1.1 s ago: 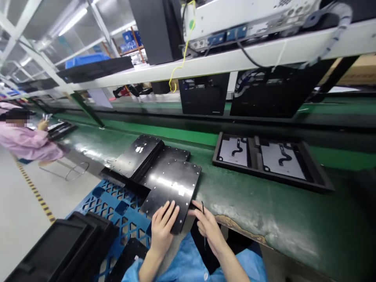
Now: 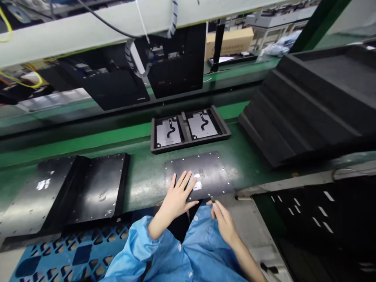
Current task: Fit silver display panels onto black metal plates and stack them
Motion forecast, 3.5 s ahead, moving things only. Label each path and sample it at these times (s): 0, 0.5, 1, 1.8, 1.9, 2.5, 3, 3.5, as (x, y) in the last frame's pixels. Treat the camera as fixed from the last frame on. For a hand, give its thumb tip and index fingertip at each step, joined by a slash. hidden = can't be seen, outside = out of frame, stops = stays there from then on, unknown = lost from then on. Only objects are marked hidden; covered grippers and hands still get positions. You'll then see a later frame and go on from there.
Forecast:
black metal plate with white labels: (197, 177) (198, 177) (198, 176) (197, 174) (198, 175) (198, 175) (194, 161) (192, 149)
silver display panel with ribbon cable: hidden hidden hidden hidden hidden hidden (194, 184) (186, 181)
left hand: (197, 201)/(197, 179) (201, 200)/(202, 177) (201, 199)/(202, 178) (205, 167)/(198, 153) (206, 167)/(198, 153) (205, 196)/(210, 181) (196, 164)/(203, 160) (195, 138)/(200, 139)
right hand: (214, 204)/(208, 206) (217, 202)/(211, 207) (216, 200)/(210, 204) (216, 196)/(210, 200) (216, 195)/(210, 200) (216, 194)/(213, 201) (216, 195)/(216, 200) (202, 188)/(194, 186)

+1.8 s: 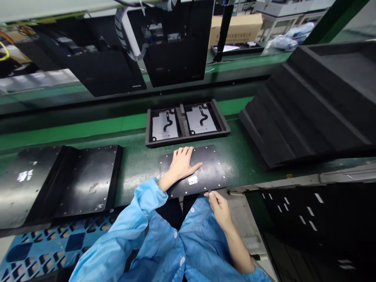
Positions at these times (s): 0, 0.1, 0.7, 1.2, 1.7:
black metal plate with white labels: (193, 171) (194, 172) (194, 171) (191, 159) (189, 146)
silver display panel with ribbon cable: hidden hidden hidden (190, 183) (182, 179)
left hand: (202, 164)/(195, 149) (202, 164)/(195, 149) (199, 193)/(206, 178) (193, 162)/(201, 158) (194, 135)/(199, 135)
right hand: (211, 193)/(204, 197) (211, 193)/(204, 197) (211, 192)/(207, 198) (211, 194)/(210, 198) (198, 185)/(190, 183)

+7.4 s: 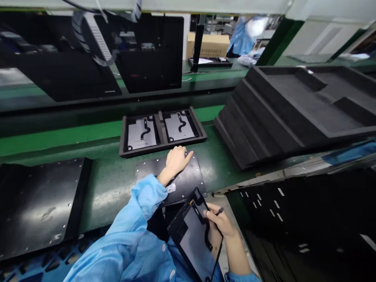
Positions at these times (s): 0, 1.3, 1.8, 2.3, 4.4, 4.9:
black metal plate with white labels: (170, 178) (174, 180) (157, 184) (127, 197) (164, 217) (155, 195)
silver display panel with ribbon cable: (197, 239) (220, 235) (197, 206) (175, 179) (127, 197) (181, 99)
thin dark pry tool: (219, 212) (246, 218) (220, 190) (193, 160) hidden hidden
left hand: (192, 153)/(186, 155) (170, 204)/(170, 181) (168, 205)/(164, 186) (135, 223)/(139, 209) (99, 202)/(124, 183) (131, 215)/(138, 202)
right hand: (205, 213)/(198, 211) (228, 218)/(227, 214) unknown

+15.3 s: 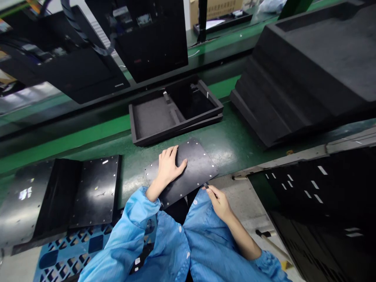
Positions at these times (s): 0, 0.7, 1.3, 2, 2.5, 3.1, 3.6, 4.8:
black metal plate: (182, 171) (182, 171) (182, 171) (181, 170) (180, 171) (157, 162) (159, 143) (161, 155)
silver display panel with ribbon cable: hidden hidden hidden hidden hidden (174, 177) (166, 175) (179, 93)
left hand: (185, 160)/(179, 146) (184, 160)/(179, 146) (184, 160)/(178, 146) (191, 193)/(195, 176) (189, 193)/(198, 186) (162, 160)/(173, 148) (157, 134)/(157, 131) (169, 158)/(172, 152)
right hand: (208, 189)/(201, 189) (208, 189)/(201, 189) (205, 187)/(200, 189) (206, 189)/(200, 187) (204, 189)/(200, 194) (204, 189)/(202, 192) (185, 185)/(177, 171) (174, 72)/(181, 78)

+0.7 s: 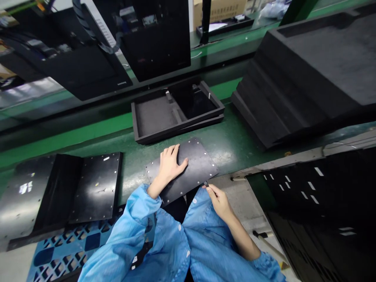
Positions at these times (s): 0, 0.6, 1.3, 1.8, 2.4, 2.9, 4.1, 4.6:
black metal plate: (183, 169) (183, 169) (182, 168) (181, 169) (159, 158) (162, 140) (164, 152) (167, 160)
silver display panel with ribbon cable: hidden hidden hidden hidden (176, 174) (168, 172) (183, 92) (179, 83)
left hand: (185, 158)/(180, 145) (185, 158)/(180, 144) (191, 190)/(195, 174) (189, 190)/(198, 184) (165, 157)/(175, 146) (161, 131)/(160, 128) (172, 155)/(175, 149) (179, 166)/(180, 156)
right hand: (208, 187)/(201, 187) (206, 185)/(200, 187) (206, 187)/(200, 186) (204, 187)/(200, 191) (205, 187)/(202, 190) (185, 183)/(178, 168) (179, 71)/(185, 77) (180, 69)/(184, 74)

